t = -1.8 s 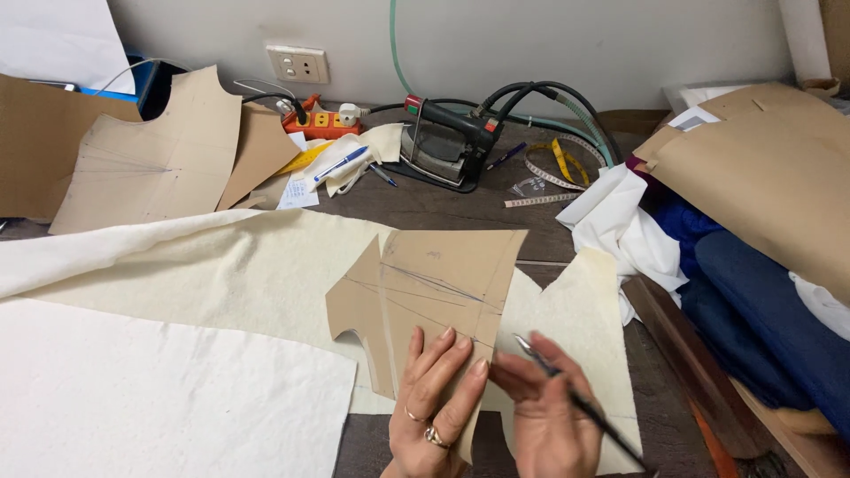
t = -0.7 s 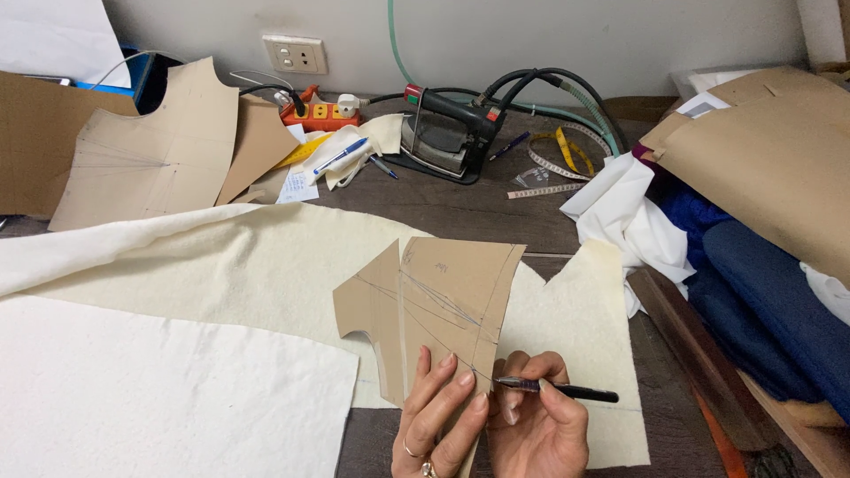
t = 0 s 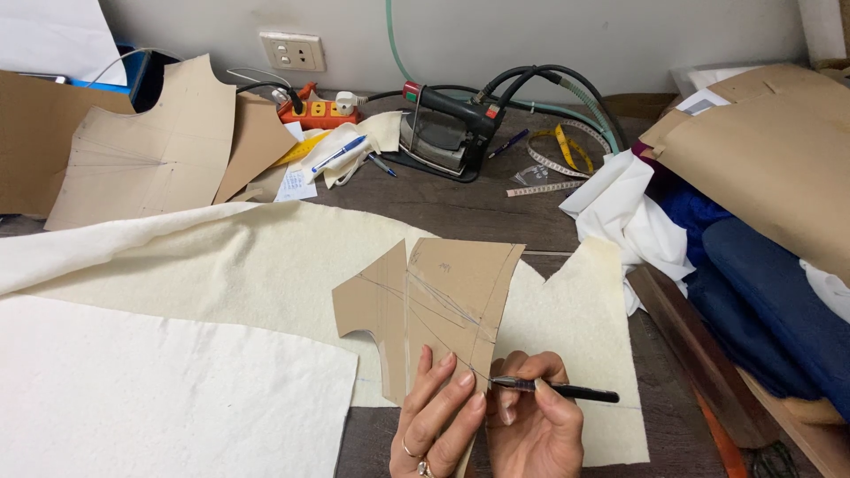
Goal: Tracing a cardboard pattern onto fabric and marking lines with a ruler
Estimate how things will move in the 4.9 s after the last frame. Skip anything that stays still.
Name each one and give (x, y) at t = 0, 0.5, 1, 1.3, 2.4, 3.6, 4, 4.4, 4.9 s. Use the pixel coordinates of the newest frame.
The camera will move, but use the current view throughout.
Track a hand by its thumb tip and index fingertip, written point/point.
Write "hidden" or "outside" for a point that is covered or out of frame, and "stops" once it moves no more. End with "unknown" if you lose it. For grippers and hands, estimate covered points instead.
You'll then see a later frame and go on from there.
brown cardboard bodice pattern with dart: (428, 316) (429, 317) (428, 317) (429, 316) (430, 316) (428, 316) (428, 314) (409, 284) (440, 324)
black pen: (555, 389) (554, 389) (554, 388) (552, 388) (551, 386) (548, 385) (549, 385) (587, 381) (671, 376)
left hand: (472, 441)/(481, 401) (471, 439)/(482, 401) (470, 438)/(483, 404) (468, 441)/(481, 403) (469, 437)/(482, 402) (466, 437)/(480, 402) (466, 434)/(480, 400) (388, 445)/(388, 404) (319, 355)/(286, 322)
right hand: (539, 391)/(525, 385) (540, 391)/(526, 385) (539, 391)/(525, 385) (540, 390)/(525, 384) (540, 389)/(524, 383) (539, 386)/(526, 386) (540, 388)/(525, 386) (573, 376)/(559, 368) (645, 352)/(663, 327)

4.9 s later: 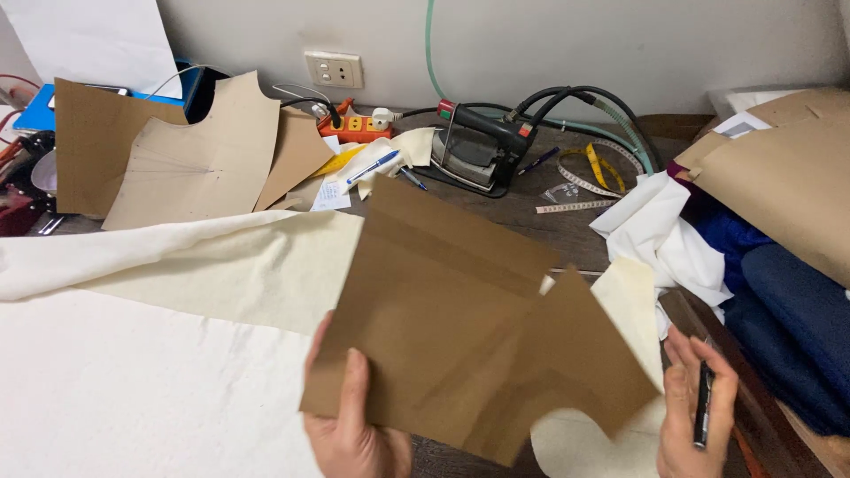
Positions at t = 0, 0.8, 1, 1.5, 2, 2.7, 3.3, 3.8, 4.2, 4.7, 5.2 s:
brown cardboard bodice pattern with dart: (471, 332) (463, 345) (461, 348) (488, 363) (512, 369) (505, 349) stops
black pen: (703, 398) (689, 430) (688, 435) (699, 450) (707, 426) (594, 373) (607, 374) (596, 415) (594, 436) (605, 391) (624, 401)
yellow ruler: (339, 161) (339, 161) (339, 161) (339, 161) (339, 161) (348, 156) (390, 87) (413, 234) (436, 380) (453, 358) (461, 354)
left hand: (356, 355)/(325, 322) (351, 338)/(333, 320) (349, 339)/(330, 320) (372, 357)/(361, 341) (363, 334)/(357, 311) (324, 174)/(328, 160) (391, 114)/(363, 79) unknown
right hand: (676, 372)/(695, 348) (645, 418)/(651, 392) (643, 419)/(648, 398) (647, 424)/(658, 407) (673, 405)/(686, 401) (580, 372)/(566, 369) (591, 346)/(577, 348) (534, 415)/(574, 370) (564, 441)/(562, 407) (572, 397)/(581, 362) (586, 390)/(615, 371)

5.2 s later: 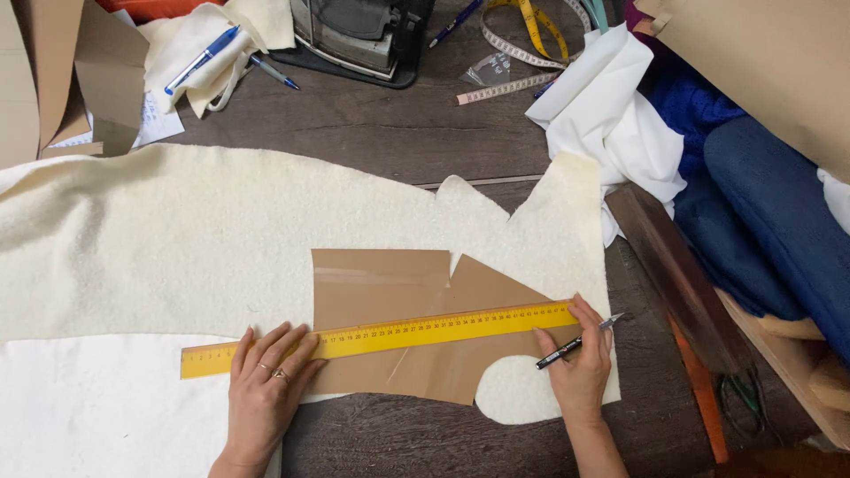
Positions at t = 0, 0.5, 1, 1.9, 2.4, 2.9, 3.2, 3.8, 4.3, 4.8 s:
brown cardboard bodice pattern with dart: (438, 312) (438, 312) (438, 312) (438, 312) (438, 312) (438, 312) (438, 312) (442, 326) (444, 329) (454, 355)
black pen: (579, 341) (572, 341) (572, 341) (573, 340) (572, 341) (572, 341) (592, 344) (623, 344) (629, 345) (705, 357)
yellow ruler: (382, 339) (379, 334) (382, 334) (379, 332) (379, 331) (379, 332) (385, 333) (235, 265) (231, 273) (231, 273)
left hand: (320, 358)/(315, 337) (320, 357)/(316, 335) (322, 357)/(315, 338) (320, 353)/(315, 333) (319, 352)/(315, 332) (319, 352)/(315, 333) (317, 354)/(320, 321) (190, 309)/(180, 300) (314, 339)/(310, 322) (280, 343)/(282, 329)
right hand: (537, 331)/(570, 308) (540, 329)/(559, 307) (542, 329)/(559, 309) (543, 329)/(559, 310) (543, 330)/(559, 311) (542, 329)/(559, 311) (564, 330)/(583, 309) (591, 336)/(608, 324) (601, 339)/(610, 326) (663, 338)/(691, 338)

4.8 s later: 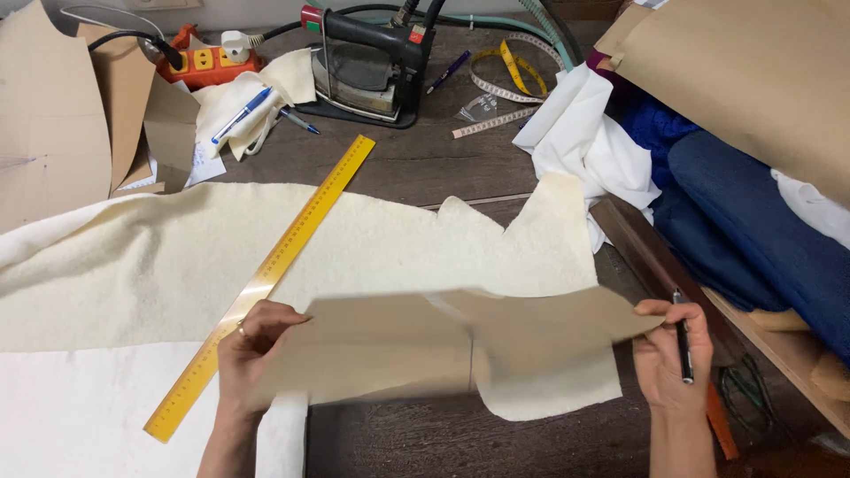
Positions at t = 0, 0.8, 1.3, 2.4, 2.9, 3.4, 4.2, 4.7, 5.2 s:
brown cardboard bodice pattern with dart: (452, 340) (450, 352) (448, 347) (449, 350) (455, 327) (456, 318) (448, 305) stops
black pen: (681, 339) (659, 337) (652, 338) (650, 339) (654, 339) (631, 339) (632, 339) (566, 333) (565, 332)
yellow ruler: (263, 284) (263, 284) (263, 284) (263, 284) (263, 284) (263, 284) (340, 293) (402, 326) (405, 317)
left hand: (303, 334)/(305, 321) (296, 343)/(302, 337) (297, 346)/(302, 339) (298, 347)/(304, 338) (301, 344)/(302, 339) (284, 331)/(283, 323) (283, 360)/(277, 319) (345, 354)/(353, 322) (336, 340)/(339, 323)
right hand: (644, 325)/(667, 322) (625, 331)/(647, 323) (618, 331)/(638, 323) (617, 329)/(635, 321) (618, 323)/(631, 315) (605, 324)/(620, 319) (615, 315)/(621, 312) (540, 323)/(554, 311) (540, 321)/(554, 310)

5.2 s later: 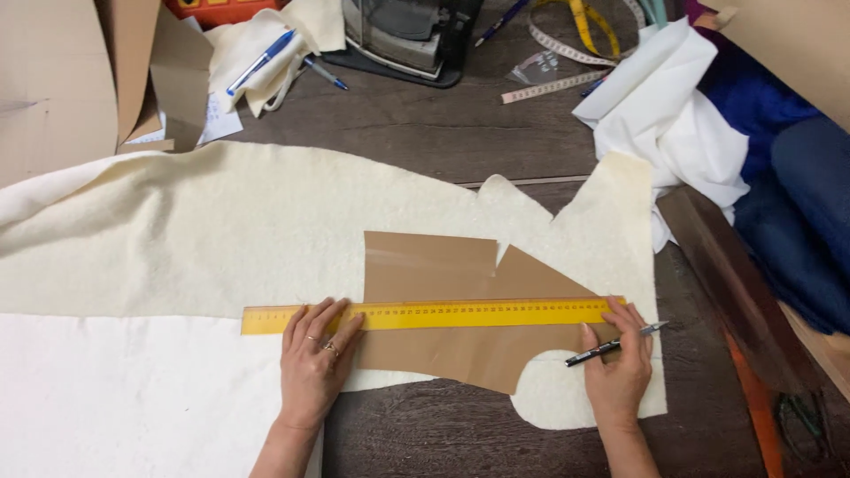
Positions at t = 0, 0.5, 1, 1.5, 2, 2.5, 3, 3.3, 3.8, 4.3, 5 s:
left hand: (357, 331)/(362, 314) (354, 331)/(363, 316) (354, 330)/(363, 317) (354, 331)/(364, 316) (354, 330)/(363, 316) (355, 330)/(363, 315) (355, 329)/(364, 315) (355, 330)/(364, 316) (356, 329)/(364, 315) (354, 329)/(365, 315) (390, 338)/(369, 314)

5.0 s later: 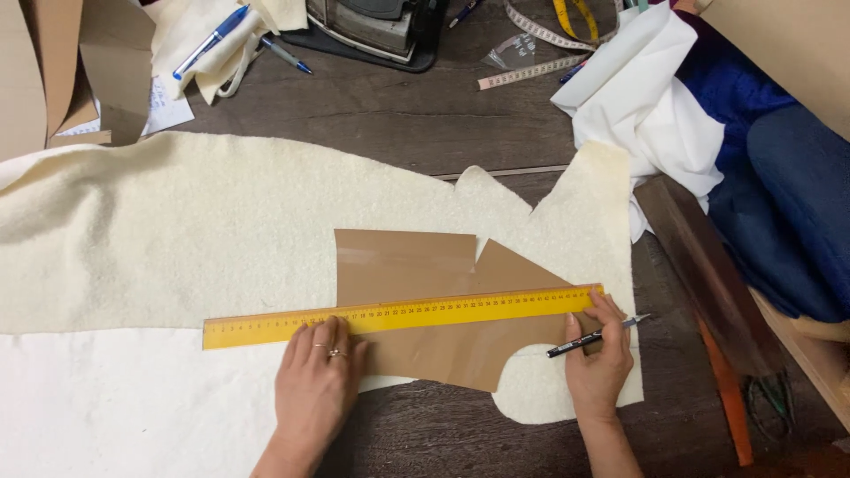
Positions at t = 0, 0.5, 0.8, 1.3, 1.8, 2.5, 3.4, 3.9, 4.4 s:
black pen: (596, 335) (596, 337) (589, 353) (381, 293) (373, 296) (477, 289) (620, 275) (679, 296) (714, 338)
left hand: (366, 343)/(343, 319) (427, 392)/(423, 312) (434, 395)/(430, 310) (399, 350)/(365, 335) (396, 348)/(359, 332) (425, 402)/(427, 315) (434, 405)/(430, 310) (334, 339)/(348, 304) (327, 339)/(327, 314)
right hand: (572, 317)/(586, 312) (571, 320)/(586, 314) (580, 318)/(576, 294) (355, 308)/(351, 300) (346, 312)/(342, 304) (450, 301)/(446, 294) (590, 280)/(585, 280) (644, 285)/(634, 278) (688, 314)/(676, 304)

